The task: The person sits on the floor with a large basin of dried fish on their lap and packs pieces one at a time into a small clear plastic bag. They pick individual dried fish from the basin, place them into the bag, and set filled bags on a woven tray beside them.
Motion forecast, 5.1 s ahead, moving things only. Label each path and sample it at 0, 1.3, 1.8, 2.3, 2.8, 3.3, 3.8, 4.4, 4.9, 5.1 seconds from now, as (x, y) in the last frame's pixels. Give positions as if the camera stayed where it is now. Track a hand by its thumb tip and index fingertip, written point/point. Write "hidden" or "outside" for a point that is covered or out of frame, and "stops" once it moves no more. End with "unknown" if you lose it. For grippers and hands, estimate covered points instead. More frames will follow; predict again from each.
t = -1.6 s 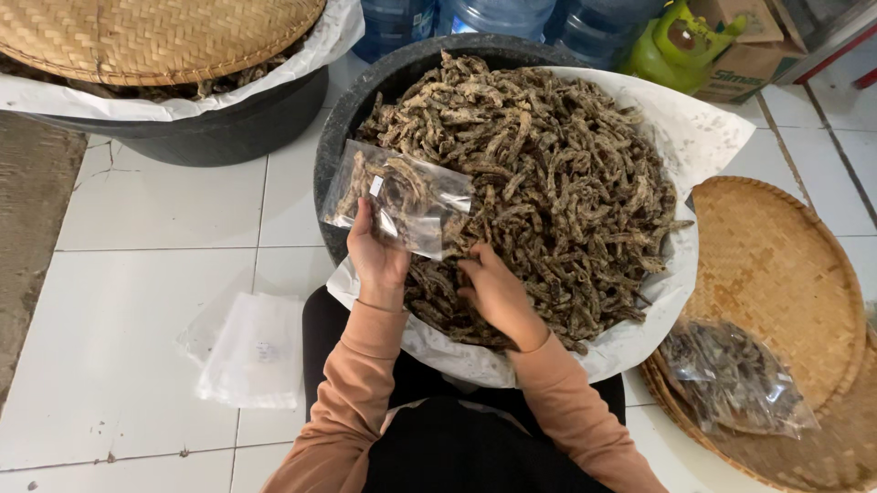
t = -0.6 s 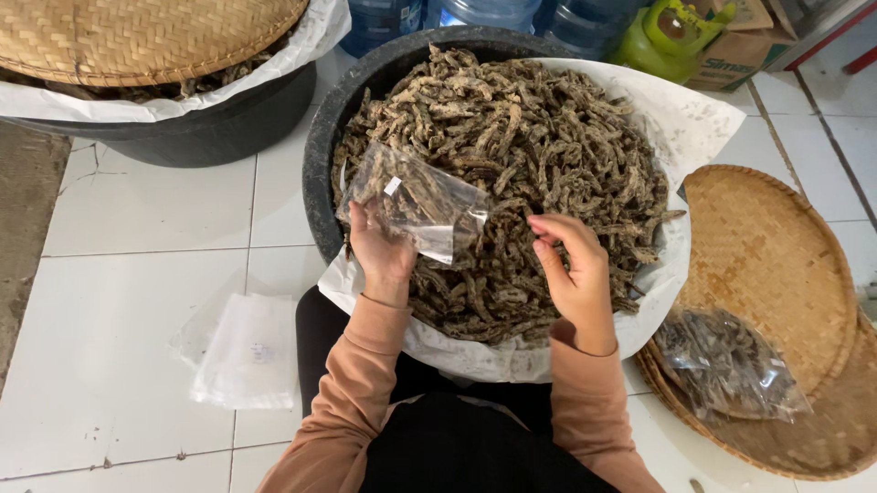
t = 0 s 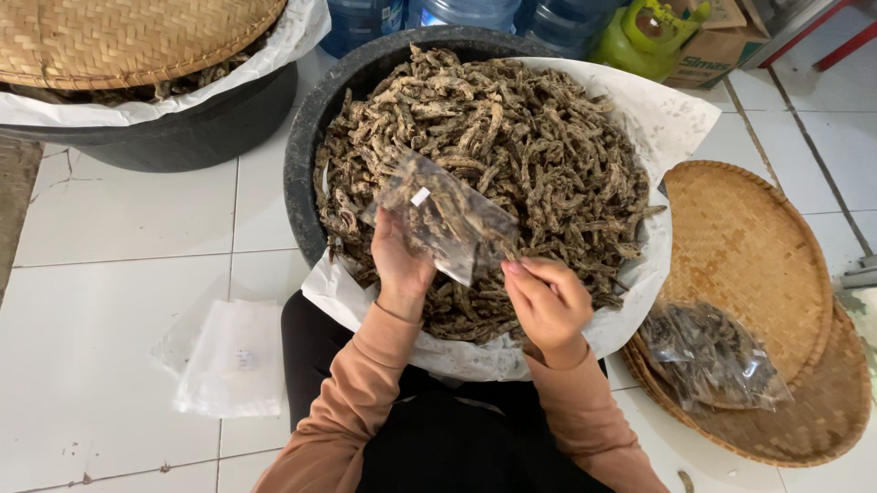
small clear plastic bag with white label: (441, 218) (456, 215) outside (808, 334) (734, 376) stops
small clear plastic bag with white label: hidden hidden hidden hidden (232, 355) (392, 262) (464, 284) (405, 129) (519, 200) (413, 224)
left hand: (380, 208)/(408, 187) (405, 204)/(436, 186) (626, 217)/(615, 201) (212, 263)/(163, 255) (217, 331)/(210, 334) (357, 300)/(352, 299) (397, 275)/(393, 267) (415, 204)/(408, 207) (494, 315)/(485, 233) (387, 244)/(361, 162)
right hand: (510, 264)/(519, 262) (497, 258)/(490, 224) (725, 303)/(777, 268) (674, 316)/(706, 299) (704, 357)/(717, 352) (528, 271)/(552, 231) (555, 205)/(573, 181) (444, 280)/(434, 246) (493, 225)/(518, 176) (422, 258)/(411, 204)

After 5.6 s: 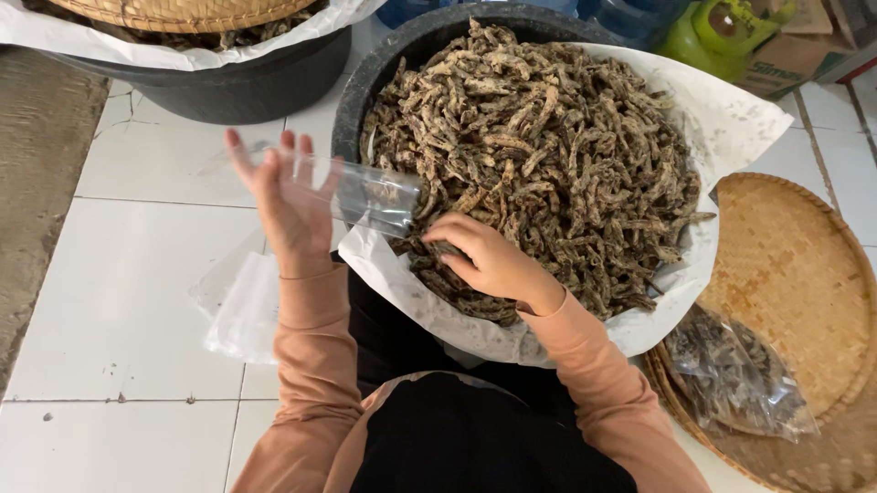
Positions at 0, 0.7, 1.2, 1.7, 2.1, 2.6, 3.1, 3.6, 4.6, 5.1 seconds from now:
small clear plastic bag with white label: (336, 189) (403, 189) (422, 171) (459, 174) (463, 189) (464, 179) (460, 193) (460, 189) (463, 197) (446, 193)
handful of dried fish: hidden hidden hidden (629, 127) (525, 163) (584, 75) (515, 144) (506, 168) (469, 197) (454, 200)
left hand: (275, 159)/(229, 131) (334, 173)/(351, 164) (350, 163)/(402, 153) (388, 174)/(437, 171) (404, 183)/(461, 172) (401, 192)/(449, 182) (413, 185)/(461, 174) (410, 185)/(456, 174) (402, 175)/(434, 157) (392, 173)/(412, 154)
right hand: (440, 275)/(418, 241) (442, 293)/(420, 234) (444, 267)/(426, 246) (611, 162)/(615, 86) (516, 202)/(484, 145) (557, 98)/(602, 57) (496, 161)/(530, 136) (506, 170)/(499, 148) (500, 240)/(478, 212) (464, 254)/(442, 230)

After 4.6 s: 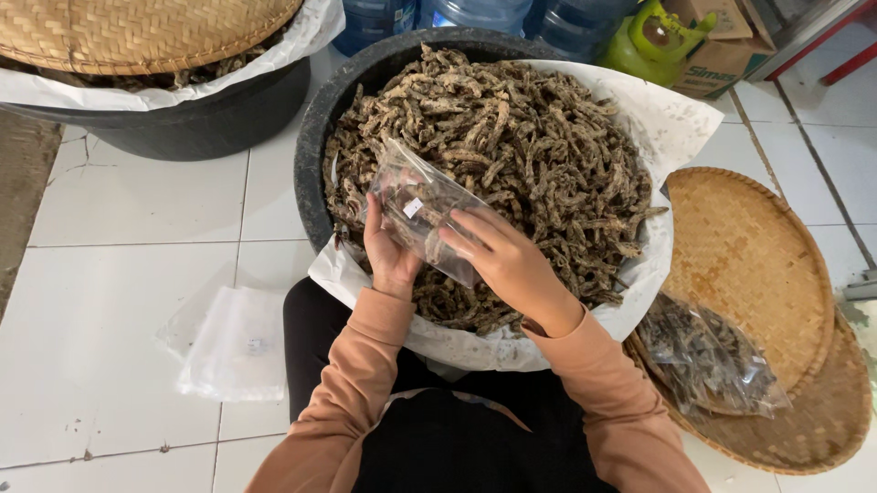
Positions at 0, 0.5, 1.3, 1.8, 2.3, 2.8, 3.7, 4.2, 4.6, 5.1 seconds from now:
small clear plastic bag with white label: (429, 212) (412, 210) (416, 216) (382, 205) (363, 197) (366, 201) (415, 207) (419, 213) (397, 205) (386, 207)
handful of dried fish: (436, 212) (421, 217) (423, 209) (376, 201) (348, 197) (353, 200) hidden hidden hidden hidden
left hand: (368, 197)/(398, 176) (358, 195)/(376, 176) (359, 202)/(382, 184) (333, 208)/(356, 188) (305, 201)/(325, 182) (311, 205)/(333, 185) (366, 209)/(387, 188) (370, 207)/(394, 193) (345, 201)/(370, 177) (336, 205)/(361, 185)
right hand: (468, 251)/(442, 225) (435, 267)/(410, 246) (464, 241)/(452, 217) (446, 250)/(423, 221) (386, 270)/(362, 247) (405, 275)/(393, 267) (470, 217)/(483, 200) (458, 247)/(433, 233) (423, 310)/(400, 286) (450, 292)/(435, 293)

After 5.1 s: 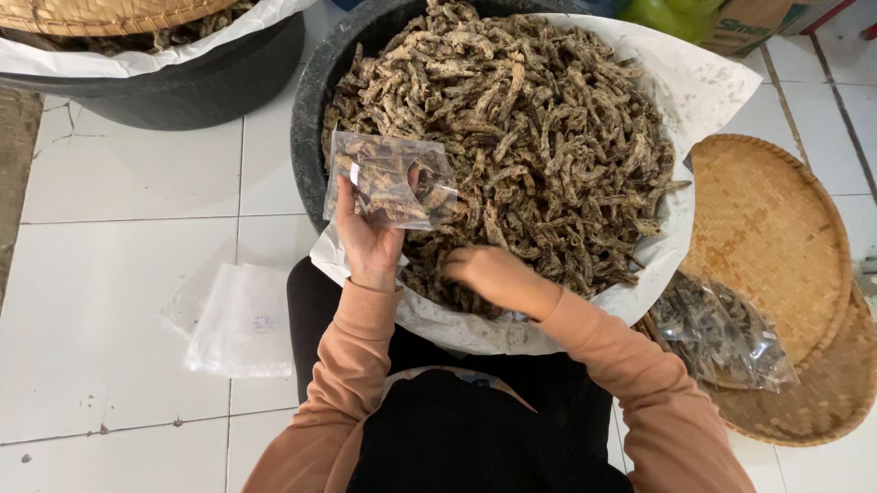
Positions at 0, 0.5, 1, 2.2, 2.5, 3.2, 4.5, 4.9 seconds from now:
small clear plastic bag with white label: (391, 181) (433, 186) (447, 197) (464, 191) (466, 191) (746, 250) (742, 351) (742, 351)
small clear plastic bag with white label: hidden hidden hidden hidden hidden (281, 316) (215, 280) (438, 243)
handful of dried fish: hidden (518, 226) (465, 197) hidden hidden hidden hidden hidden
single dried fish: hidden hidden hidden (494, 213) (522, 204) hidden hidden hidden
left hand: (337, 180)/(363, 158) (385, 179)/(409, 159) (414, 189)/(435, 182) (413, 185)/(447, 172) (418, 182)/(447, 168) (682, 225)/(657, 205) (202, 273)/(193, 281) (437, 270)/(417, 234)
right hand: (458, 269)/(442, 271) (550, 213)/(557, 199) (486, 194)/(473, 166) (507, 238)/(499, 219) (550, 215)/(553, 208) (704, 286)/(750, 253) (672, 250)/(693, 237) (507, 180)/(528, 136)

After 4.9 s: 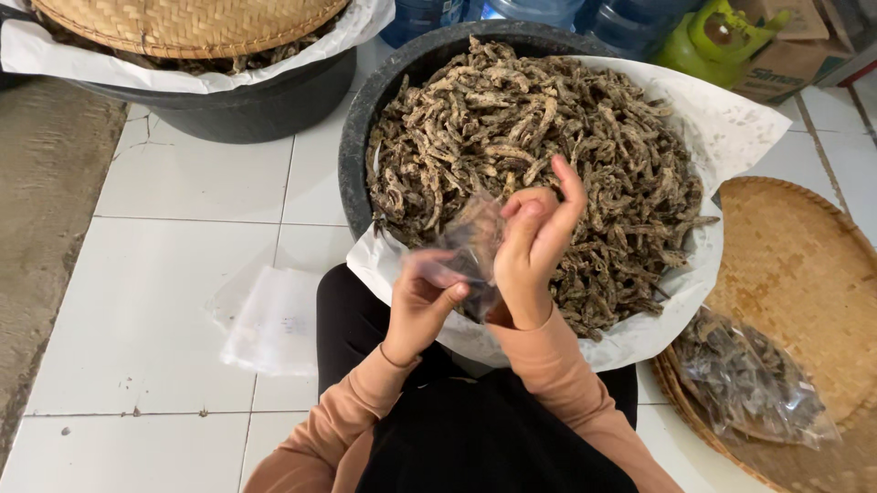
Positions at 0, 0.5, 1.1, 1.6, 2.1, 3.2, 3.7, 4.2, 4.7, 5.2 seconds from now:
small clear plastic bag with white label: (466, 256) (499, 272) (457, 178) (454, 199) (490, 185) (468, 212) (472, 206) (476, 217) (479, 204) (479, 207)
handful of dried fish: hidden hidden hidden hidden hidden hidden (596, 167) (545, 186) (557, 165) (517, 216)
left hand: (463, 282)/(446, 246) (479, 255)/(476, 256) (475, 210)/(452, 225) (498, 275)/(504, 220) (525, 245)/(501, 173) (409, 201)/(455, 198) (408, 209)/(451, 198) (422, 210)/(466, 206) (419, 210)/(462, 199) (414, 208)/(464, 192)
right hand: (536, 198)/(558, 160) (526, 207)/(551, 151) (505, 275)/(496, 245) (513, 263)/(513, 226) (472, 224)/(467, 181) (513, 307)/(496, 295) (616, 179)/(633, 146) (536, 200)/(537, 169) (582, 183)/(606, 158) (539, 261)/(526, 217)

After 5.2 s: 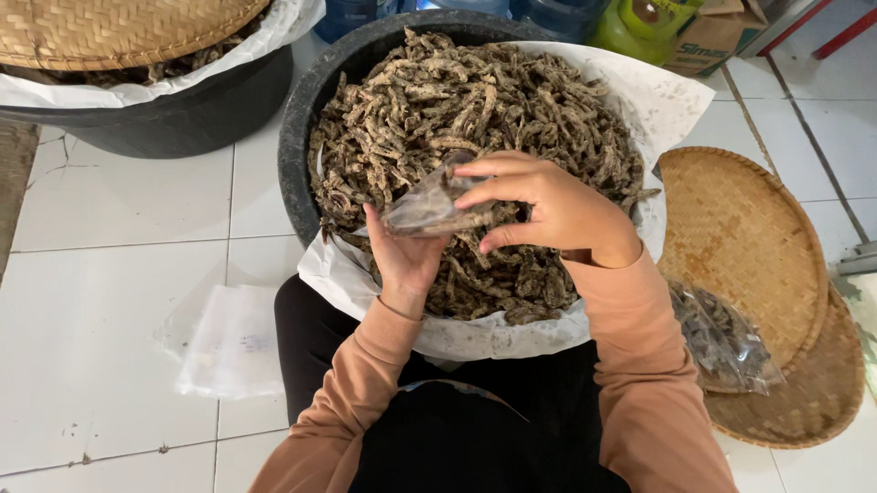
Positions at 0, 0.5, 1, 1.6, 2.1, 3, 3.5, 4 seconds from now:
small clear plastic bag with white label: (432, 201) (407, 191) (410, 197) (442, 214) (443, 207) (425, 222) (422, 226) (414, 222)
handful of dried fish: (463, 208) (411, 199) (414, 207) hidden hidden hidden hidden hidden
handful of dried fish: hidden hidden (518, 193) (480, 189) (467, 184) (434, 220) (428, 227) (414, 221)
left hand: (365, 209)/(416, 188) (336, 208)/(383, 183) (344, 214)/(389, 192) (381, 214)/(433, 195) (383, 213)/(430, 194) (359, 201)/(383, 187) (347, 214)/(373, 197) (345, 214)/(369, 192)
right hand: (490, 251)/(472, 208) (454, 252)/(436, 233) (520, 203)/(515, 178) (478, 205)/(456, 148) (469, 156)/(488, 160) (466, 248)/(471, 246) (470, 244)/(470, 238) (482, 269)/(480, 242)

